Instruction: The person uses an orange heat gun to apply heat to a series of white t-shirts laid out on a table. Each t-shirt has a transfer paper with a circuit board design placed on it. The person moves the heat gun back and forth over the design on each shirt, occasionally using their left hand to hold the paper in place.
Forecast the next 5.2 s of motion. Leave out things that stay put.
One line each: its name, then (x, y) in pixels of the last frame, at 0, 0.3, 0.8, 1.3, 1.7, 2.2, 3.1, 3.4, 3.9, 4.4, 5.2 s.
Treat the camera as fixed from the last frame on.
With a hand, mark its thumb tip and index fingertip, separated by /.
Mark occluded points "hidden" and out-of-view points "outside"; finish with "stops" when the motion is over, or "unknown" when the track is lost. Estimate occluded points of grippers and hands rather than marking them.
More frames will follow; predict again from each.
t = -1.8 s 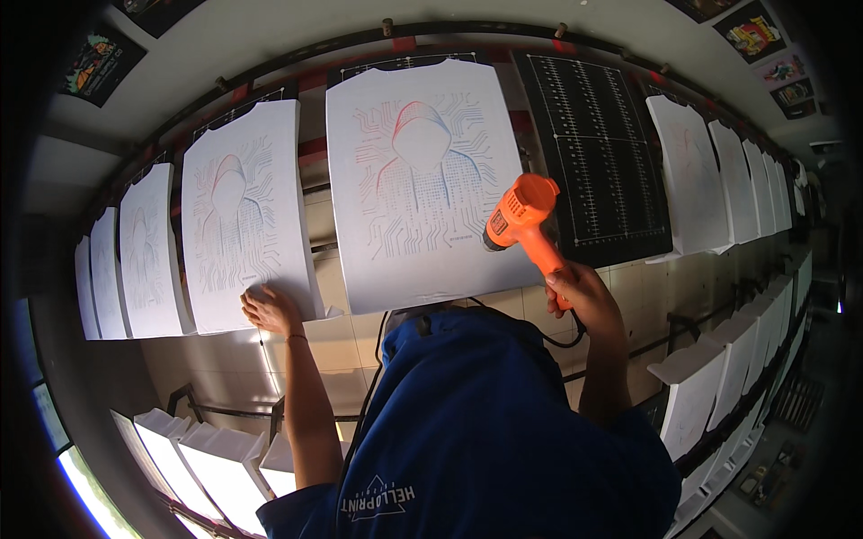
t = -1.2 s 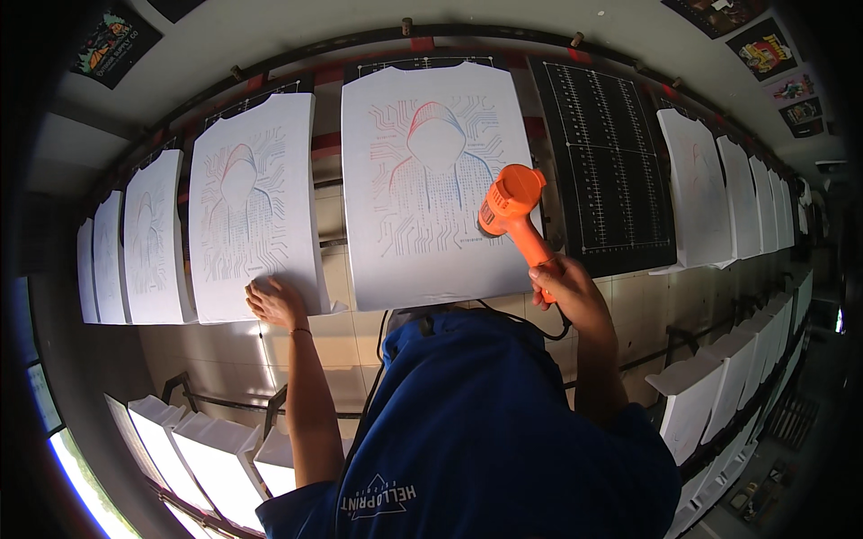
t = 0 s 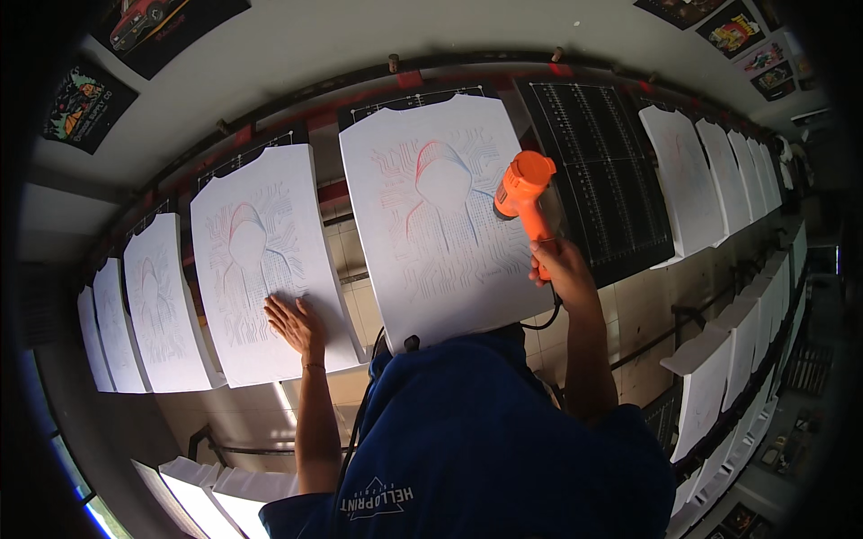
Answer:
orange heat gun with black cord: (518, 196) (513, 183) (495, 163) (504, 178) (495, 200) (505, 228) (507, 190) (484, 163) (490, 205) (527, 228) (528, 262)
left hand: (295, 301)/(268, 298) (285, 278)/(260, 271) (324, 274)/(300, 256) (254, 318)/(232, 317) (285, 314)/(260, 305) (270, 311)/(247, 308) (287, 261)/(264, 251) (318, 284)/(295, 267) unknown

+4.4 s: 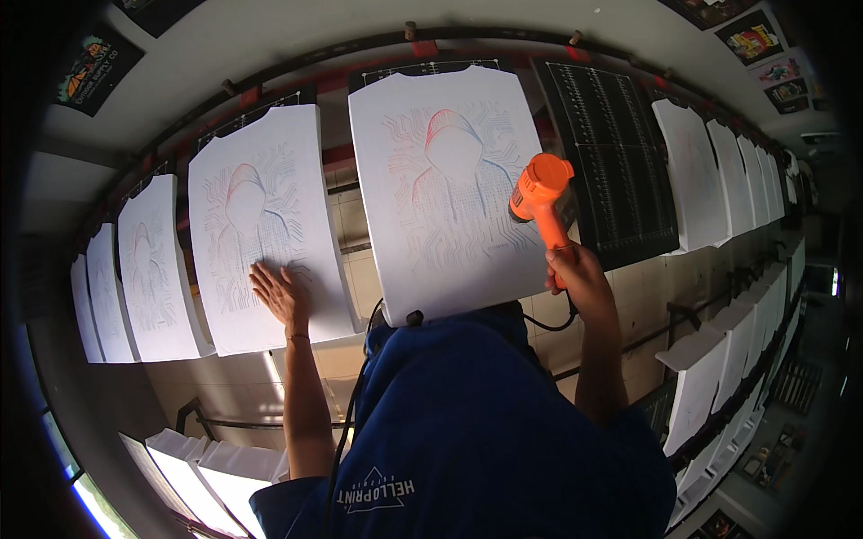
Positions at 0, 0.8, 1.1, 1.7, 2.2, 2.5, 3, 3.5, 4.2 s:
orange heat gun with black cord: (541, 199) (540, 234) (525, 234) (502, 179) (492, 179) (481, 168) (461, 148) (444, 161) (481, 184)
left hand: (282, 268)/(256, 262) (276, 293)/(251, 291) (298, 293)/(270, 290) (344, 299)/(317, 283) (282, 293)/(257, 290) unknown
right hand: (550, 254)/(546, 260) (562, 288)/(557, 291) (550, 288)/(545, 291) (528, 228)/(528, 235) (525, 217)/(525, 226) (515, 212)/(516, 223) (494, 194)/(498, 205) (486, 199)/(491, 209) (516, 231)/(517, 238)

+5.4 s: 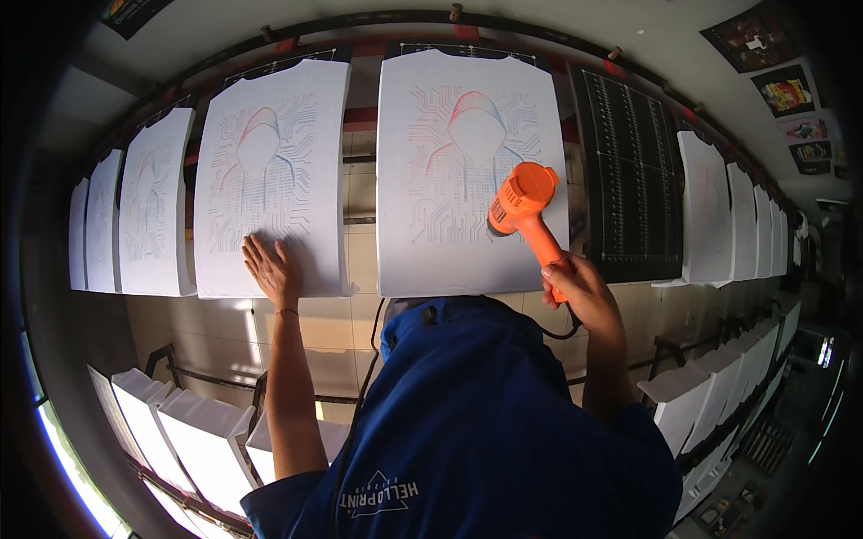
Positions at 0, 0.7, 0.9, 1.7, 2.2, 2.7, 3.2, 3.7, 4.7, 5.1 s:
orange heat gun with black cord: (525, 209) (499, 220) (502, 207) (466, 212) (452, 185) (451, 214) (417, 216) (416, 200) (449, 149) (467, 122)
right hand: (546, 267)/(543, 271) (531, 275)/(527, 279) (522, 268)/(518, 274) (504, 265)/(503, 272) (480, 249)/(479, 252) (492, 268)/(490, 270) (454, 278)/(453, 274) (454, 261)/(452, 260) (470, 207)/(472, 214) (481, 176)/(480, 188)

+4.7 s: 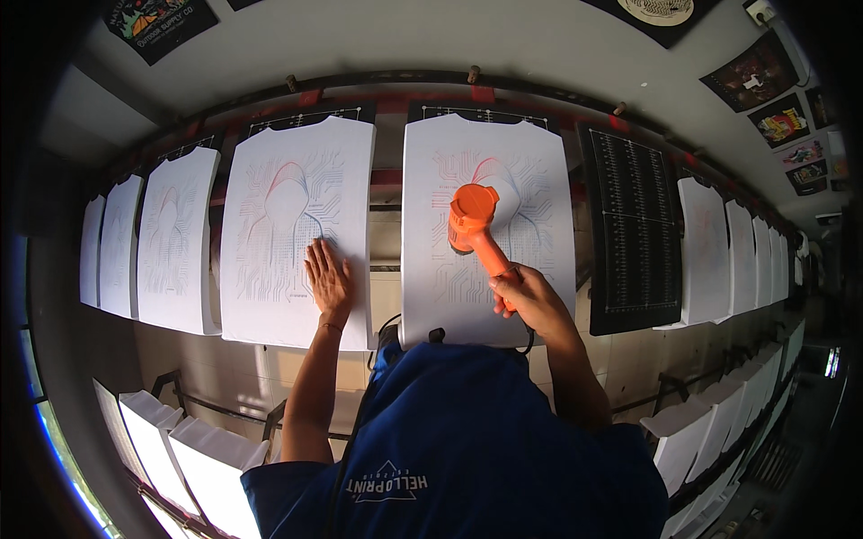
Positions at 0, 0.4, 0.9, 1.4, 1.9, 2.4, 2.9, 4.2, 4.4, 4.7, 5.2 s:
orange heat gun with black cord: (473, 226) (490, 201) (490, 196) (501, 239) (543, 222) (664, 313) (732, 329) (738, 209) (737, 209) stops
left hand: (343, 261)/(320, 241) (337, 224)/(317, 204) (356, 271)/(340, 243) (277, 271)/(254, 265) (354, 276)/(330, 257) (529, 304)/(522, 279) (667, 346)/(662, 343) (717, 319)/(715, 316) (679, 331)/(678, 326) (652, 345)/(649, 344) (684, 347)/(684, 339)
right hand: (491, 281)/(492, 285) (502, 253)/(499, 260) (503, 244)/(500, 251) (516, 291)/(513, 296) (537, 280)/(530, 280) (650, 348)/(641, 341) (722, 351)/(718, 345) (743, 224)/(735, 224) (742, 224)/(734, 224) (744, 230)/(737, 231) (744, 233)/(736, 232)

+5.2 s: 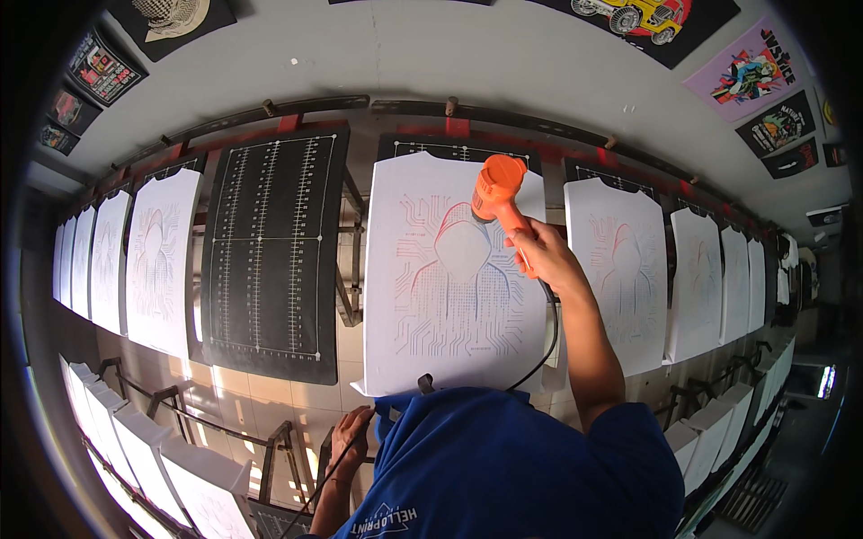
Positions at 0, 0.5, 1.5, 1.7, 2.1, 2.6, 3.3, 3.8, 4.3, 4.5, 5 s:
orange heat gun with black cord: (499, 197) (509, 204) (507, 182) (519, 189) (539, 186) (524, 209) (533, 217) (544, 226) (550, 250) (549, 264) (519, 238)
left hand: (366, 421)/(371, 412) (364, 342)/(369, 330) (368, 272)/(368, 281) (368, 272)/(368, 282) (368, 273)/(368, 284) (368, 273)/(367, 284) (368, 271)/(368, 284) (368, 271)/(368, 283) (365, 288)/(368, 298) (363, 330)/(369, 343) (351, 337)/(368, 349)
right hand: (513, 232)/(506, 231) (522, 240)/(514, 238) (521, 213)/(515, 217) (529, 223)/(523, 227) (546, 214)/(540, 214) (543, 238)/(535, 241) (547, 253)/(539, 248) (551, 262)/(544, 260) (564, 282)/(555, 282) (563, 296)/(554, 297) (530, 273)/(520, 274)

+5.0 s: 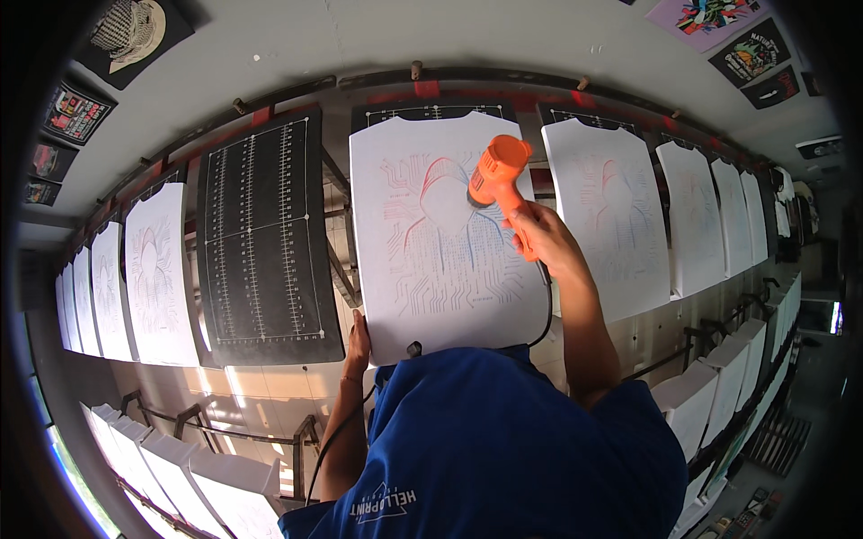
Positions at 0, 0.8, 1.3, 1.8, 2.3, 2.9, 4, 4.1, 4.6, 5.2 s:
orange heat gun with black cord: (499, 179) (536, 215) (542, 244) (542, 250) (540, 270) (558, 291) (526, 273) (540, 257) (523, 232) (509, 201)
left hand: (353, 312)/(373, 322) (367, 324)/(374, 334) (273, 360)/(281, 359) (250, 355)/(256, 354) (265, 347)/(271, 357) (263, 346)/(269, 356) (263, 349)/(271, 358) (257, 354)/(265, 361) (241, 350)/(249, 357) (243, 345)/(249, 358)
right hand: (515, 211)/(507, 215) (547, 249)/(539, 247) (556, 279)/(549, 279) (552, 285)/(545, 279) (554, 307)/(545, 303) (571, 328)/(561, 318) (546, 306)/(535, 300) (547, 294)/(537, 289) (539, 264)/(530, 262) (519, 232)/(513, 232)

